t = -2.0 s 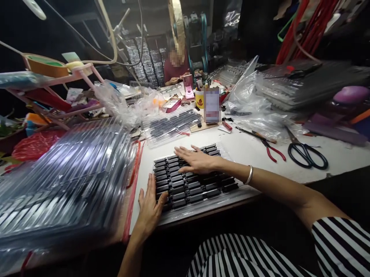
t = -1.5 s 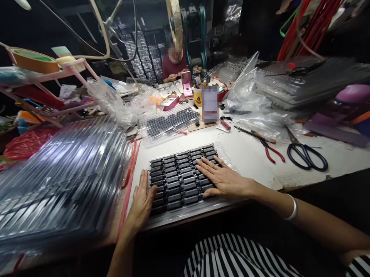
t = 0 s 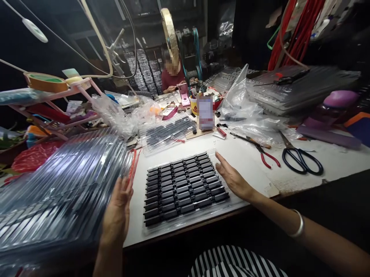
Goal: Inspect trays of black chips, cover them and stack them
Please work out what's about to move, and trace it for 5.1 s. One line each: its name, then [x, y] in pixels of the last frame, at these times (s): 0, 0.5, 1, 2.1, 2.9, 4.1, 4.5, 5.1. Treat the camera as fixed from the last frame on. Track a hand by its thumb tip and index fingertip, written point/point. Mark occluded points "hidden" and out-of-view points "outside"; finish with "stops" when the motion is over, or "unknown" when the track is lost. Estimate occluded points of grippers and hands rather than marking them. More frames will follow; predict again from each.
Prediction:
clear tray of black chips: [185, 189] [185, 189] [185, 189] [185, 189] [185, 189] [237, 218] [306, 239] [342, 235]
clear ribbed plastic tray cover: [66, 181] [52, 189] [185, 184] [188, 184] [187, 185] [242, 217] [326, 245] [357, 236]
left hand: [123, 189]/[121, 176] [86, 178]/[85, 172] [126, 207]/[123, 190] [148, 203]/[143, 190] [161, 190]/[152, 178] [194, 180]/[192, 175] [307, 247]/[277, 223] [308, 236]/[304, 236]
right hand: [215, 165]/[215, 151] [215, 173]/[212, 157] [223, 155]/[217, 147] [224, 160]/[225, 154] [207, 176]/[205, 160] [314, 246]/[300, 229] [359, 235]/[353, 229] [367, 212]/outside

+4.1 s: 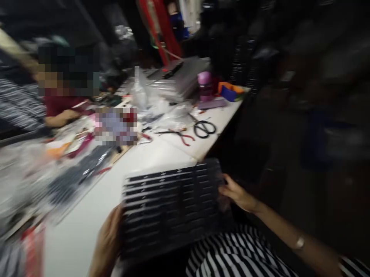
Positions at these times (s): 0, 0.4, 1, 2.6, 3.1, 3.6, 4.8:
clear tray of black chips: [172, 212] [226, 182] [249, 160] hidden hidden hidden hidden
clear ribbed plastic tray cover: [172, 209] [224, 183] [248, 160] hidden hidden hidden hidden
left hand: [122, 209]/[126, 203] [220, 191]/[207, 187] [237, 174]/[237, 176] unknown
right hand: [220, 188]/[217, 180] [248, 157]/[247, 155] [252, 139]/[253, 136] unknown

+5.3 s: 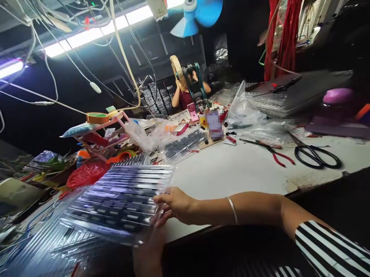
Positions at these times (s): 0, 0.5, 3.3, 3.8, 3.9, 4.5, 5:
clear tray of black chips: [119, 202] [201, 202] [214, 188] [214, 188] [214, 188] [215, 191] [211, 188]
clear ribbed plastic tray cover: [119, 199] [201, 200] [121, 185] stops
left hand: [157, 211]/[157, 202] [157, 196]/[162, 190] [153, 208]/[154, 193] [171, 206]/[172, 197] [174, 204]/[175, 195] [197, 183]/[191, 172] [176, 205]/[172, 194]
right hand: [148, 198]/[150, 202] [238, 176]/[239, 183] unknown

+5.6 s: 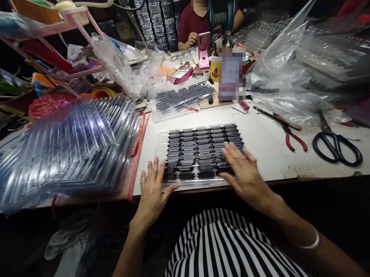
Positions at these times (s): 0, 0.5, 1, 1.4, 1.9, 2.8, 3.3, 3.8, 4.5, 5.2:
clear tray of black chips: [201, 155] [201, 155] [201, 155] [201, 155] [201, 155] [201, 155] [201, 155] [201, 155] [201, 158] [212, 180]
left hand: [175, 182]/[165, 159] [146, 173]/[141, 162] unknown
right hand: [220, 176]/[219, 152] [231, 186]/[230, 165] [262, 162]/[266, 151] [268, 167]/[267, 153] [247, 189]/[240, 174] [228, 61]/[226, 62] unknown

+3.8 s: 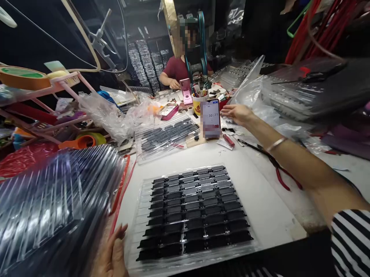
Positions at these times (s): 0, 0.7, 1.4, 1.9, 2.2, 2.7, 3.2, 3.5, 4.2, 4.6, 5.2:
clear tray of black chips: [190, 213] [189, 213] [205, 246] [191, 247] [162, 242] [181, 247] [184, 236] [181, 239] [175, 242] [179, 237] [181, 232]
left hand: [122, 237]/[123, 225] [143, 233]/[139, 213] outside/[116, 267] [106, 253]/[132, 235] outside/[70, 208] [99, 252]/[112, 219] [109, 247]/[113, 218] [110, 250]/[113, 219] [113, 245]/[119, 216] [110, 244]/[116, 217] [106, 242]/[115, 216]
right hand: [223, 107]/[219, 105] [246, 211]/[235, 193] [284, 253]/[271, 224] [252, 208]/[239, 212] [245, 209]/[234, 211] [238, 196]/[218, 203] [228, 215]/[232, 192] [223, 202]/[222, 195] [229, 196]/[218, 184] [222, 196]/[212, 188] [225, 208]/[221, 198]

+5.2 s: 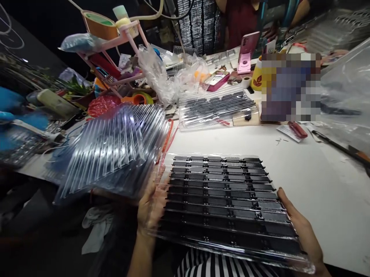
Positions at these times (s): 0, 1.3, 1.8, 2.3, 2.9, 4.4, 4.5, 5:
clear tray of black chips: [217, 200] [224, 191] [221, 191] [220, 191] [221, 193] hidden [212, 191] [218, 196]
single black chip: hidden hidden hidden hidden hidden [287, 163] [297, 168] [305, 166]
left hand: [156, 182]/[161, 166] [158, 178]/[166, 163] [161, 177]/[171, 166] [162, 177]/[172, 168] [164, 178]/[173, 168] unknown
right hand: [274, 199]/[269, 188] [285, 186]/[264, 177] [286, 195]/[290, 189] [284, 190]/[267, 183] [305, 237]/[291, 212] [297, 163]/[297, 169] [311, 166]/[313, 173] [311, 256]/[290, 220]

